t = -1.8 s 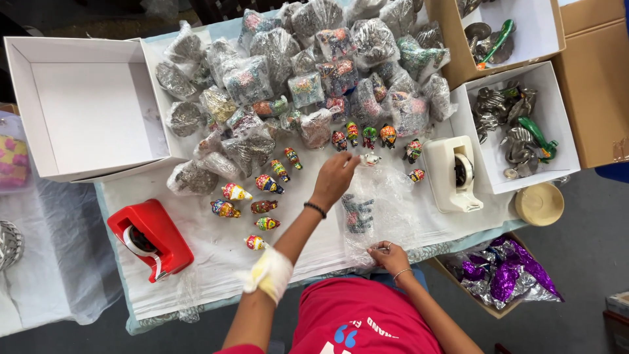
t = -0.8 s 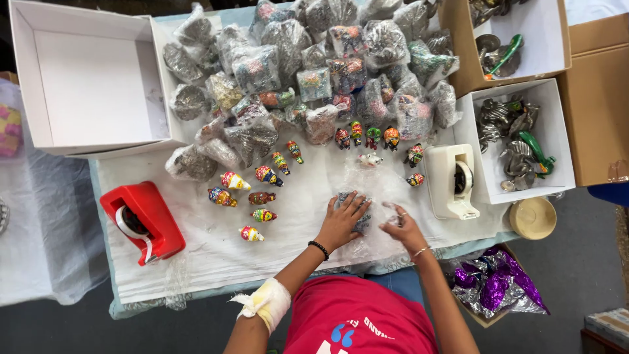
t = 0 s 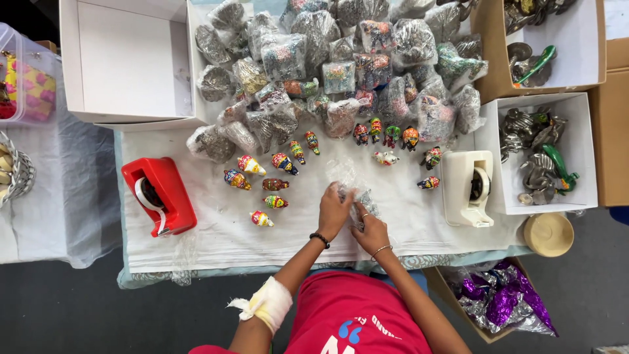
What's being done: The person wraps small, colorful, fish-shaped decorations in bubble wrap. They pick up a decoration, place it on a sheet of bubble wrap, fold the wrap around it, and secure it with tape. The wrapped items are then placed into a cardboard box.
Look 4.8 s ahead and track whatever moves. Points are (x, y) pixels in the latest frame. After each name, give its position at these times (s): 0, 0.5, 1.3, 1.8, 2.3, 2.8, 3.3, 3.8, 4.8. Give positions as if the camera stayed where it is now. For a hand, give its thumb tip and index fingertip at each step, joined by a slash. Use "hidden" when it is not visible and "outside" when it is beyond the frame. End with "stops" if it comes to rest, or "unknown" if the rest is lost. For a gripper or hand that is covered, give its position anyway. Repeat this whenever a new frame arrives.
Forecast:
blue painted elephant figurine: (358, 205) (360, 208) (366, 203) (359, 201) (356, 209) (368, 215) (372, 214) (366, 215) (365, 212)
clear bubble wrap sheet: (354, 197) (354, 203) (362, 203) (352, 199) (352, 203) (359, 222) (371, 214) (368, 213) (381, 211)
left hand: (356, 192)/(336, 179) (320, 189)/(323, 185) (347, 219)/(359, 206) (346, 226)/(359, 212) (341, 234)/(353, 218) (363, 221)/(366, 194) (365, 224)/(375, 188) (359, 223)/(367, 202) (353, 209)/(355, 199)
right hand: (351, 229)/(357, 200) (366, 230)/(350, 204) (378, 228)/(360, 219) (366, 214)/(361, 193) (363, 224)/(363, 195) (379, 232)/(371, 231) (383, 227)/(376, 184) (382, 207)/(377, 201) (428, 210)/(425, 204)

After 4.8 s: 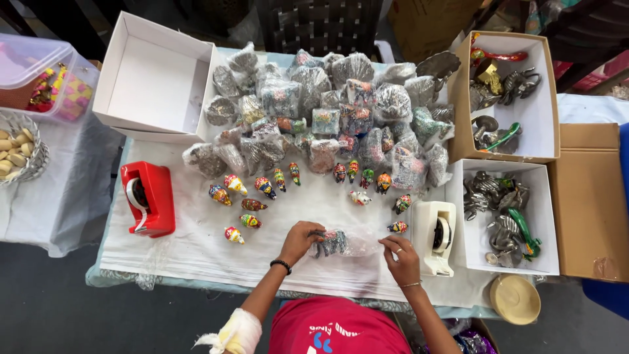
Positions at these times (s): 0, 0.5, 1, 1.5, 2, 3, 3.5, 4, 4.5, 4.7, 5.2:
blue painted elephant figurine: (330, 243) (325, 243) (329, 241) (335, 240) (324, 242) (327, 244) (325, 246) (327, 240) (314, 224) (314, 224) (317, 219)
clear bubble wrap sheet: (344, 243) (334, 244) (337, 242) (332, 242) (318, 246) (321, 245) (321, 248) (327, 240) (315, 220) (315, 222) (316, 208)
left hand: (319, 238)/(323, 229) (320, 242)/(328, 227) (327, 234)/(328, 229) (325, 238)/(329, 234) (321, 257)/(330, 236) (318, 253)/(323, 234) (314, 255)/(325, 235) (318, 254)/(328, 246) (299, 253)/(313, 242) (304, 261)/(317, 252) (312, 229)/(307, 231)
right hand: (387, 247)/(383, 240) (454, 256)/(453, 251) (445, 264)/(437, 266) (446, 277)/(440, 274) (433, 296)/(438, 294) (349, 216)/(330, 239) (365, 239)/(340, 259) (346, 231)/(346, 229) (344, 255)/(328, 246) (332, 255)/(320, 250) (330, 231)/(332, 222)

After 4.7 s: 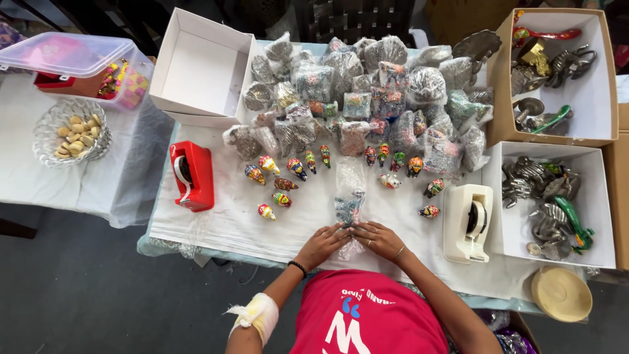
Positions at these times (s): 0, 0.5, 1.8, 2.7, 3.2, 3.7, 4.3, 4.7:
blue painted elephant figurine: (348, 208) (351, 203) (355, 228) (360, 233) (354, 237) (359, 245) (366, 250) (364, 240)
clear bubble wrap sheet: (349, 206) (351, 193) (358, 218) (364, 232) (360, 235) (360, 247) (367, 251) (365, 241)
left hand: (337, 243)/(350, 235) (346, 213)/(341, 215) (352, 248)/(362, 227) (359, 249)/(365, 237) (358, 248)/(365, 239) (360, 241)/(366, 237) (359, 245)/(370, 241) (368, 246)/(372, 235)
right hand: (365, 239)/(353, 233) (363, 216)/(366, 209) (373, 212)/(354, 207) (368, 213)/(362, 198) (367, 222)/(354, 211) (356, 250)/(345, 234) (360, 268)/(356, 247) (388, 251)/(371, 223)

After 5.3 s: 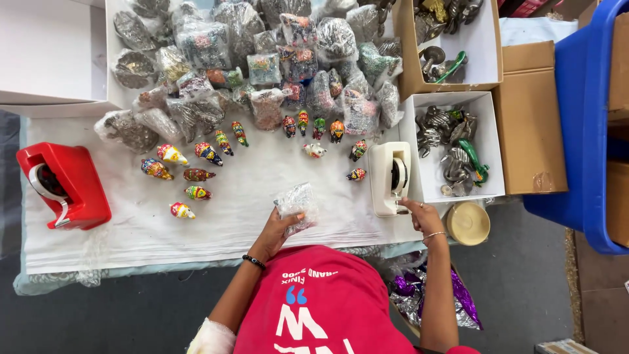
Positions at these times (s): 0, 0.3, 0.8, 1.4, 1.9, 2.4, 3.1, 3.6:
blue painted elephant figurine: (295, 207) (290, 204) (291, 200) (307, 199) (310, 186) (313, 193) (316, 203) (314, 208)
clear bubble wrap sheet: (295, 207) (290, 204) (291, 200) (307, 199) (310, 186) (313, 193) (316, 203) (314, 208)
left hand: (301, 217)/(298, 202) (294, 212)/(291, 197) (286, 196)/(291, 188) (303, 198)/(307, 189) (310, 194)/(307, 185) (296, 190)/(309, 183) (297, 195)/(318, 199) (283, 193)/(303, 190)
right hand: (408, 198)/(400, 204) (414, 217)/(409, 219) (409, 226)/(404, 234) (365, 227)/(369, 226) (320, 204)/(321, 216) (321, 209)/(334, 215) (353, 190)/(335, 180) (331, 201)/(328, 196)

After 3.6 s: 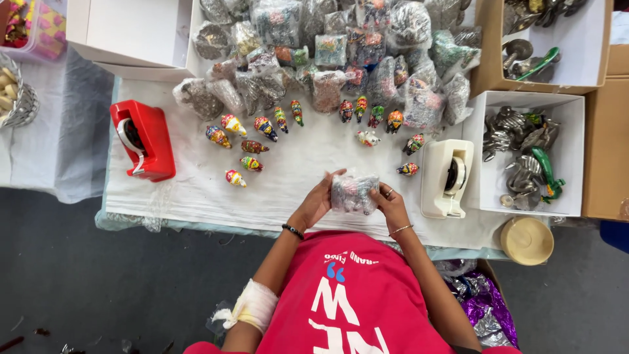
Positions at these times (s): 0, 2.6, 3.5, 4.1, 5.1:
blue painted elephant figurine: (354, 194) (400, 42) stops
clear bubble wrap sheet: (354, 194) (400, 42) stops
grey metal leaf-shaped ornament: hidden (516, 37) (516, 43) (380, 169) hidden
right hand: (373, 190)/(369, 185) (483, 37)/(485, 36) (540, 40)/(526, 50) (398, 174)/(394, 165) (352, 148)/(349, 143)

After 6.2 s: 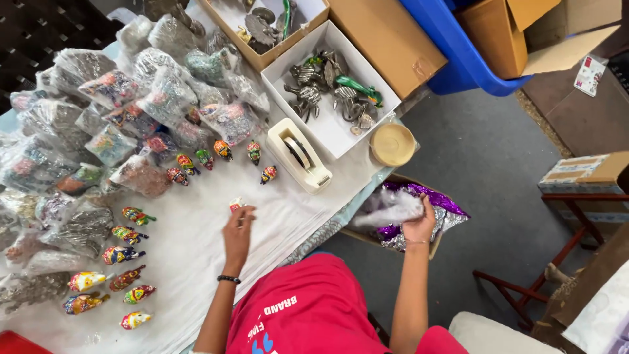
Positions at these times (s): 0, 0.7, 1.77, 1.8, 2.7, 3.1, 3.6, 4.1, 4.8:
whitish bubble wrap piece: (391, 208) (475, 214) (438, 208) (438, 208) hidden hidden hidden hidden hidden
narrow bubble wrap strip: hidden hidden (363, 229) (362, 227) (228, 218) (243, 217) (400, 194) hidden hidden
left hand: (250, 212)/(250, 207) (288, 215)/(287, 197) (357, 223)/(358, 210) (348, 218)/(350, 209) (217, 234)/(199, 204) (194, 257)/(192, 227) (268, 270)/(283, 255) (329, 237)/(332, 228) (333, 248)/(328, 234)
right hand: (430, 199)/(425, 197) (421, 203)/(421, 195) (398, 207)/(399, 199) (406, 208)/(413, 199) (249, 219)/(243, 202) (294, 186)/(292, 190) (429, 213)/(431, 207) (336, 207)/(332, 199) (342, 214)/(340, 212)

